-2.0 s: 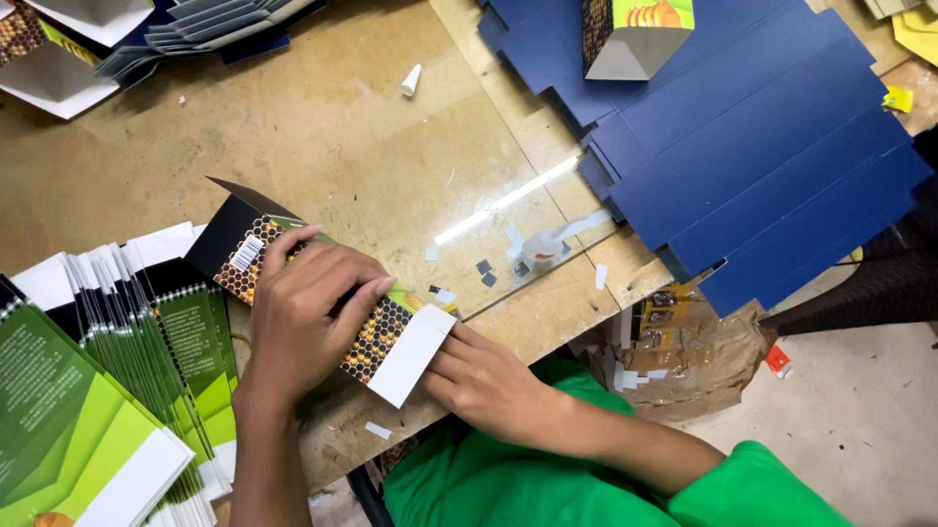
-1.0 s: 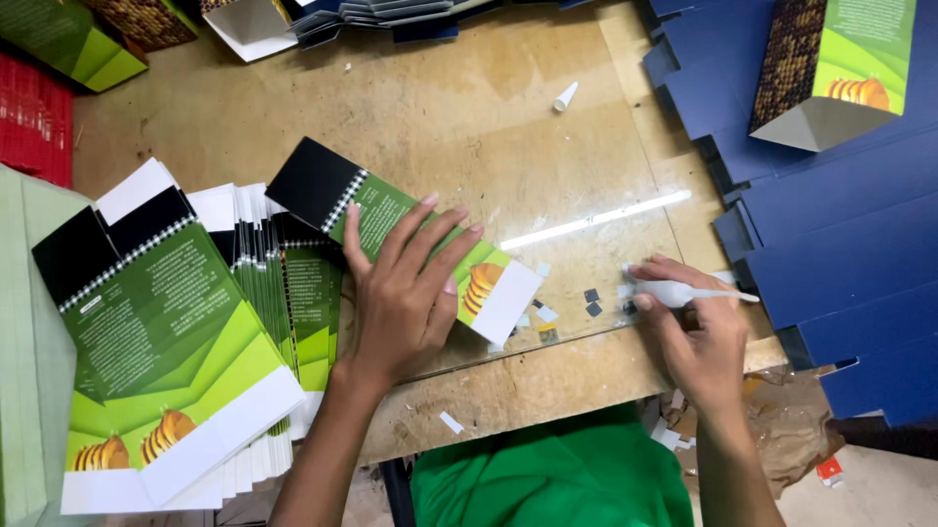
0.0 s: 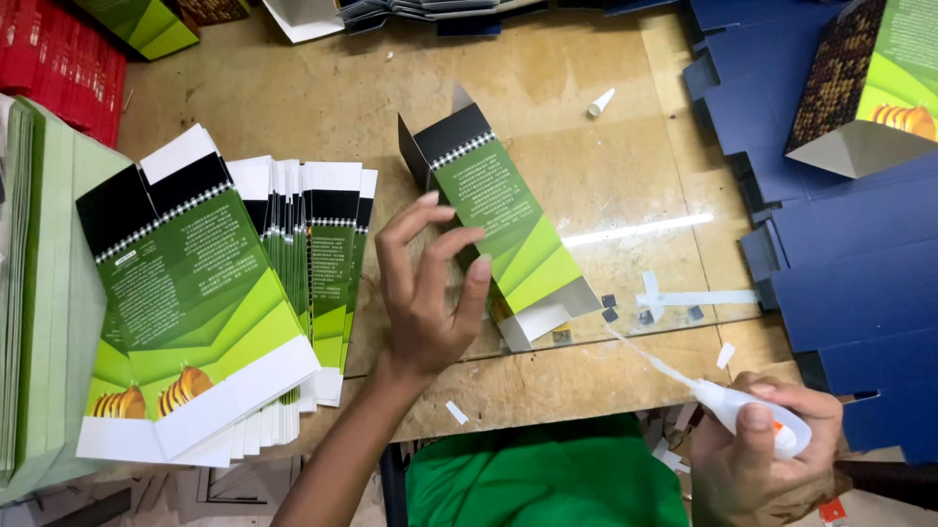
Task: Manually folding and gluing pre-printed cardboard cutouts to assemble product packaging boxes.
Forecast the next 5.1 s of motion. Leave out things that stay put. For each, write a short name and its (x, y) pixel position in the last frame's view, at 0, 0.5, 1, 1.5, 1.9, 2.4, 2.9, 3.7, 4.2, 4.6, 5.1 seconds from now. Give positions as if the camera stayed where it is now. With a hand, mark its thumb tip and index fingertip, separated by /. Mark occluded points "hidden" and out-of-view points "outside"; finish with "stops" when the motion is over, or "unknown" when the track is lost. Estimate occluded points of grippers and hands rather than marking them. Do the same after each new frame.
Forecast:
green and black honey carton: (498, 227) (461, 235) (462, 224) (462, 224) (464, 225) (469, 225) (481, 240) (476, 244) (482, 239) (481, 245) (468, 249)
white glue bottle with long nozzle: (747, 414) (654, 399) (626, 378) (627, 377) (636, 379) (740, 320) (677, 303) stops
left hand: (480, 259)/(475, 233) (534, 260)/(524, 254) (531, 254)/(522, 249) (531, 251)/(521, 247) (531, 249)/(522, 247) (536, 249)/(526, 244) (554, 275)/(534, 270) (540, 284)/(526, 276) (548, 283)/(536, 270) (547, 285)/(536, 275) (522, 279)/(527, 278)
right hand: (758, 404)/(767, 399) (638, 385)/(660, 377) (600, 358)/(626, 350) (599, 354)/(625, 347) (608, 355)/(632, 353) (707, 319)/(750, 289) (701, 385)/(722, 383) (526, 372)/(516, 349) (535, 361)/(509, 349) (542, 374)/(506, 330) (576, 382)/(578, 350)

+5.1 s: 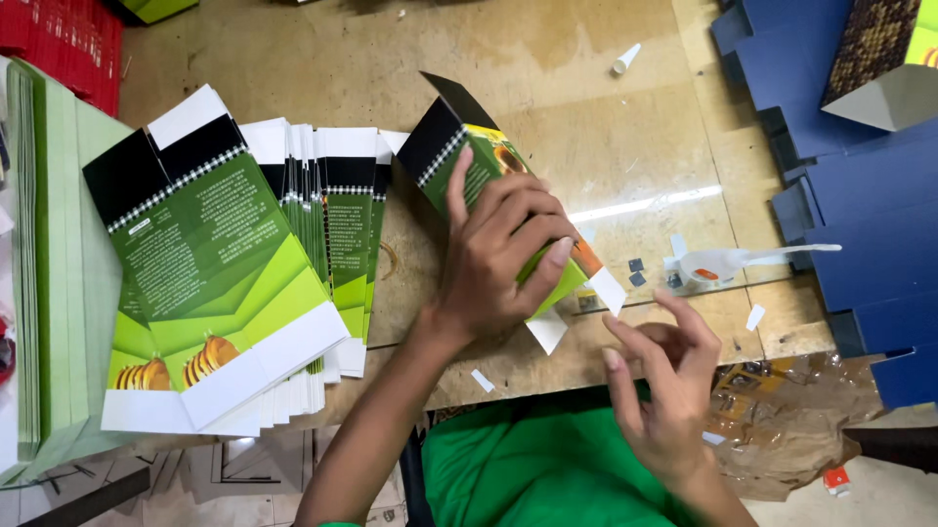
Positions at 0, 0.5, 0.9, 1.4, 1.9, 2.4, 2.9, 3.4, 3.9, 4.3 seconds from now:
green and black honey carton: (509, 212) (503, 203) (502, 188) (506, 173) (517, 168) (516, 160) (514, 158) (518, 159) (538, 166) (544, 165)
white glue bottle with long nozzle: (714, 266) (714, 266) (713, 274) (744, 317) (738, 346) (699, 325) (701, 323) (768, 278) (721, 265) (721, 265)
left hand: (567, 241)/(568, 241) (566, 232)/(565, 203) (596, 329)/(595, 233) (564, 257)/(574, 185) (560, 231)/(599, 224) (561, 232)/(601, 218) (558, 229)/(599, 216) (560, 227)/(600, 216) (579, 241)/(615, 233) (585, 241)/(622, 232)
right hand: (615, 349)/(617, 317) (737, 341)/(796, 344) (679, 269)/(678, 251) (733, 322)/(738, 275) (708, 318)/(721, 313) (670, 291)/(683, 292) (671, 292)/(684, 289) (750, 272)/(787, 238) (603, 351)/(592, 327) (584, 321)/(580, 290)

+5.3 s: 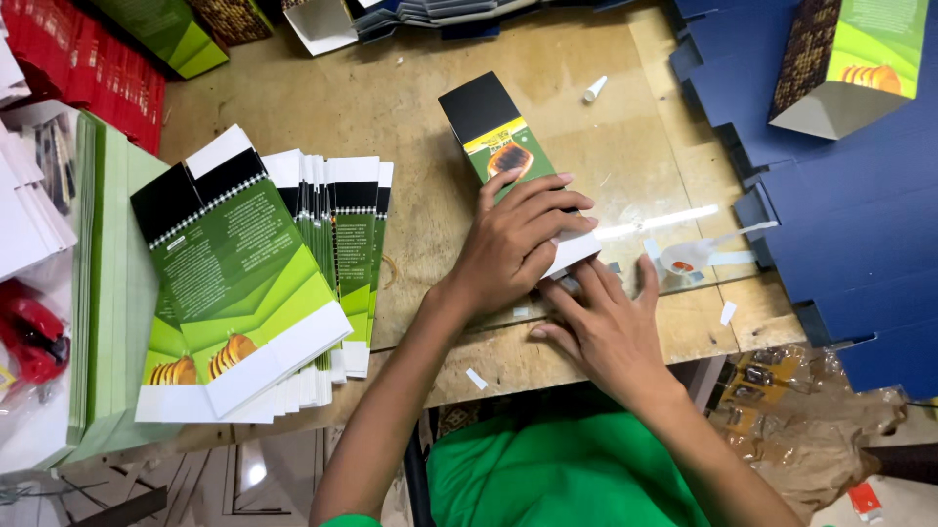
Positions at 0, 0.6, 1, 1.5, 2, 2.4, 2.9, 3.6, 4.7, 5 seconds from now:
green and black honey carton: (517, 183) (526, 182) (505, 159) (531, 166) (523, 160) (527, 159) (524, 160) (526, 162) (552, 171) (549, 174)
white glue bottle with long nozzle: (686, 259) (686, 259) (686, 259) (688, 261) (783, 366) (698, 321) (682, 309) (755, 284) (681, 255) (681, 255)
left hand: (551, 235)/(589, 228) (487, 256)/(546, 196) (470, 197)/(480, 154) (588, 202)/(600, 185) (570, 196)/(588, 188) (570, 195)/(592, 185) (567, 198)/(588, 187) (570, 198)/(591, 190) (591, 218)/(603, 215) (583, 217)/(595, 213)
right hand: (536, 328)/(544, 285) (605, 226)/(584, 199) (524, 263)/(495, 244) (667, 259)/(719, 216) (754, 326)/(767, 359) (661, 285)/(687, 291) (644, 278)/(670, 282) (747, 286)/(772, 263) (588, 307)/(576, 287) (569, 328)/(565, 301)

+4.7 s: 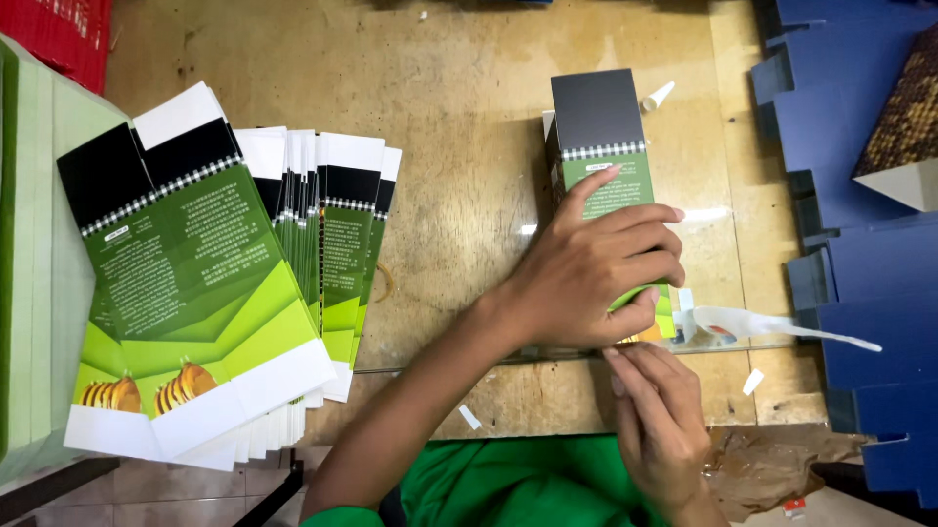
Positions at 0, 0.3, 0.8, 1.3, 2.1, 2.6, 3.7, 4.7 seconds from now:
green and black honey carton: (611, 212) (604, 208) (617, 199) (613, 196) (590, 217) (552, 230) (595, 330) (625, 324)
left hand: (655, 289)/(670, 286) (645, 285)/(661, 282) (662, 272)/(678, 267) (662, 277)/(677, 272) (630, 289)/(651, 284) (607, 290)/(508, 184) (562, 405)/(537, 340) (564, 450)/(620, 334)
right hand: (624, 380)/(613, 354) (591, 386)/(591, 356) (562, 409)/(591, 348) (557, 366)/(599, 342) (550, 371)/(599, 317) (657, 374)/(671, 278) (566, 366)/(651, 327) (625, 418)/(604, 358)

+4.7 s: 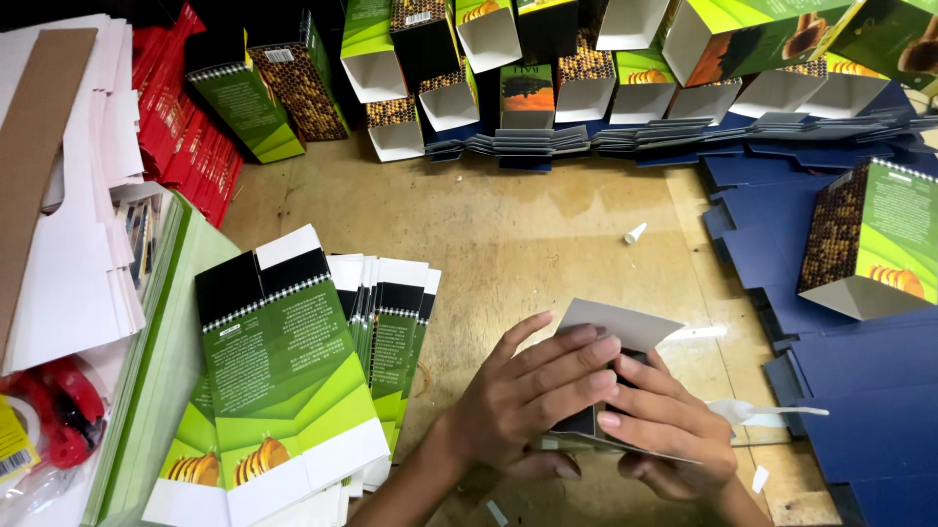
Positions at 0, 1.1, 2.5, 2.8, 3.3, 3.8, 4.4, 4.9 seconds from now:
green and black honey carton: (616, 384) (574, 379) (610, 418) (605, 432) (608, 422) (604, 392) (609, 392) (618, 399)
left hand: (578, 472)/(609, 383) (480, 448)/(557, 348) (608, 443)/(593, 388) (643, 520)/(597, 401) (653, 497)/(608, 426) (632, 477)/(612, 391) (633, 438)/(612, 391) (641, 455)/(619, 403)
right hand: (628, 469)/(606, 419) (642, 391)/(692, 353) (650, 443)/(634, 380) (654, 469)/(633, 398) (685, 503)/(625, 400) (650, 454)/(627, 381) (667, 442)/(634, 387) outside/(875, 520)

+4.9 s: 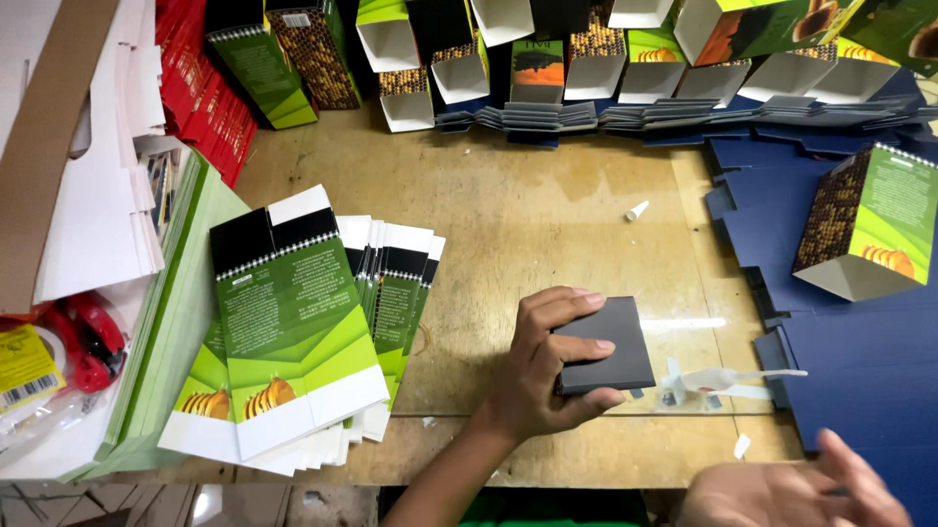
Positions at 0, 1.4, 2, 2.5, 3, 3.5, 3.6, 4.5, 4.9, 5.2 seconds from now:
white glue bottle with long nozzle: (709, 381) (861, 420) (799, 398) (803, 398) (851, 391) (723, 357) stops
left hand: (619, 397)/(602, 351) (600, 370)/(573, 288) (594, 374)/(576, 293) (596, 374)/(575, 295) (604, 371)/(585, 293) (606, 368)/(591, 296) (608, 368)/(592, 297) (593, 403)/(581, 308) (600, 407)/(586, 313) (604, 410)/(593, 323)
right hand: outside/(834, 464) (917, 420)/(921, 418) (822, 373)/(869, 360) (832, 372)/(877, 365) (907, 413)/(895, 371) (730, 397)/(776, 371) (759, 446)/(778, 422) (659, 402)/(639, 370) (651, 406)/(657, 361) (648, 409)/(657, 363)

